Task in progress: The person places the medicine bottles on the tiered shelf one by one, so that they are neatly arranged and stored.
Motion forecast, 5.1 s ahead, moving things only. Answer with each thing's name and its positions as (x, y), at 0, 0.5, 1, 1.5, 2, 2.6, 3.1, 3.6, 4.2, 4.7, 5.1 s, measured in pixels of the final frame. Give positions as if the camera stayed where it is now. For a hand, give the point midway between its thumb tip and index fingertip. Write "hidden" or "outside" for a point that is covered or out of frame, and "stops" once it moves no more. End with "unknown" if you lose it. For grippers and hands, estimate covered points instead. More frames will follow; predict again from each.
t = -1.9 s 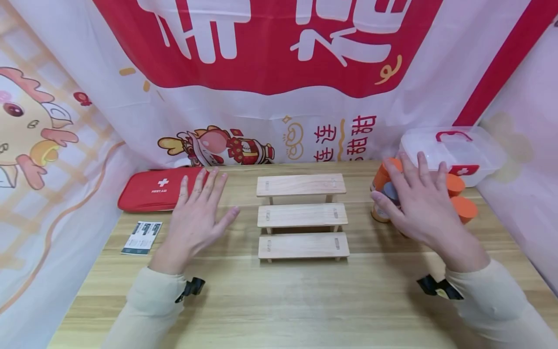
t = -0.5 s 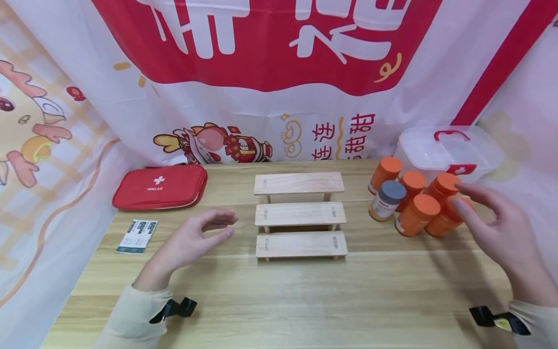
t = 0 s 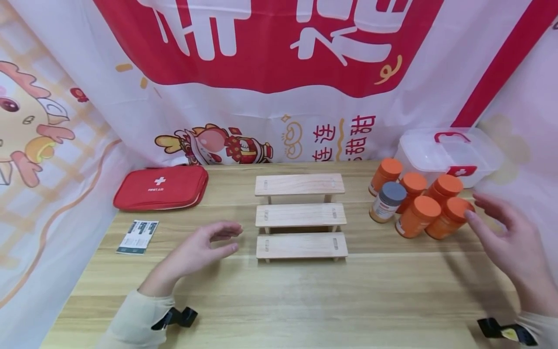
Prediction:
orange medicine bottle: (449, 219) (449, 219) (449, 217) (449, 218) (450, 217) (458, 217) (474, 208) (471, 195) (440, 182) (405, 176) (374, 175)
left hand: (236, 236) (247, 242) (256, 243) stops
right hand: (465, 202) (459, 209) (445, 212) (449, 213) (452, 213) (467, 208) (486, 197) (484, 182) (450, 170) (419, 166) (389, 165)

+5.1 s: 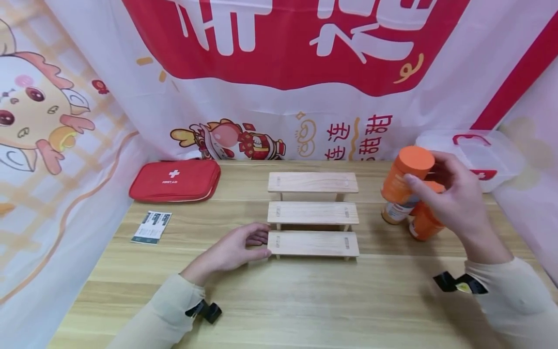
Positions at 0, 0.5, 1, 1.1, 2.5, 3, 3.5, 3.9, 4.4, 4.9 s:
orange medicine bottle: (406, 175) (374, 172) (348, 167) (343, 167) (296, 163) (292, 163) stops
right hand: (407, 166) (373, 164) (347, 158) (342, 158) (292, 154) (287, 155) (288, 153) (296, 154) (320, 158) (355, 162)

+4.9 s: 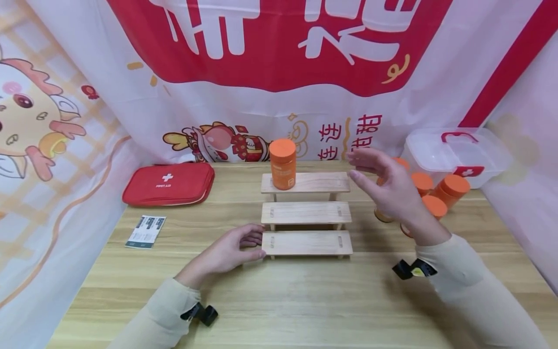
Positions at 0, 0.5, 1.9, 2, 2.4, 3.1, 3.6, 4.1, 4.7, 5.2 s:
orange medicine bottle: (430, 210) (430, 210) (430, 210) (430, 210) (430, 210) (424, 218) (423, 218) (425, 219) (433, 219) (443, 214)
right hand: (345, 162) (371, 172) (441, 204) (441, 207) (433, 209) (425, 211) (423, 209) (426, 211) (433, 211) (444, 202)

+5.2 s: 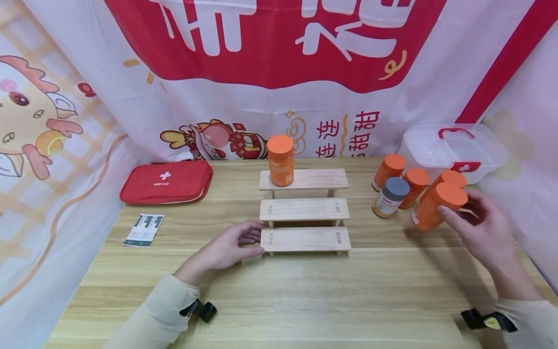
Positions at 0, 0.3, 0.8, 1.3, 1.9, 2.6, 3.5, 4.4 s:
orange medicine bottle: (438, 207) (442, 203) (442, 196) (429, 188) (406, 178) (371, 165) (331, 159) (326, 160)
right hand: (441, 198) (444, 194) (445, 185) (432, 178) (408, 165) (372, 152) (330, 147) (325, 150)

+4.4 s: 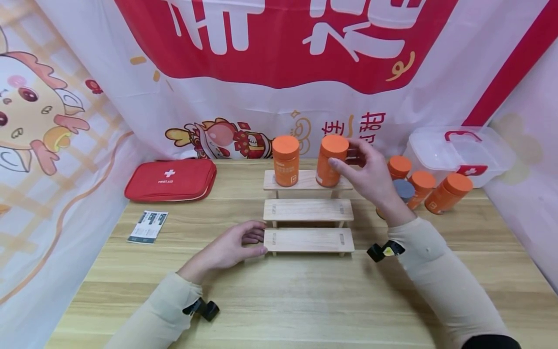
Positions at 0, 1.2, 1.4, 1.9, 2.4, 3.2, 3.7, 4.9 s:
gray-capped medicine bottle: (400, 194) (400, 194) (400, 194) (400, 194) (400, 194) (400, 194) (403, 203) (397, 205)
right hand: (331, 151) (332, 150) (336, 148) (357, 155) (388, 169) (406, 189) (404, 192) (393, 194)

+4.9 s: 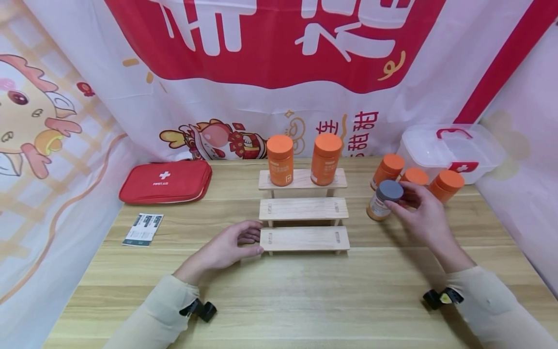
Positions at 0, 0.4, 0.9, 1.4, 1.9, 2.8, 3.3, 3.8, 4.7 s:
gray-capped medicine bottle: (385, 201) (384, 201) (387, 201) (388, 198) (391, 196) (363, 195) (334, 196) (303, 196) (282, 194)
right hand: (387, 191) (387, 192) (389, 192) (390, 190) (393, 185) (368, 181) (338, 183) (311, 185) (284, 185)

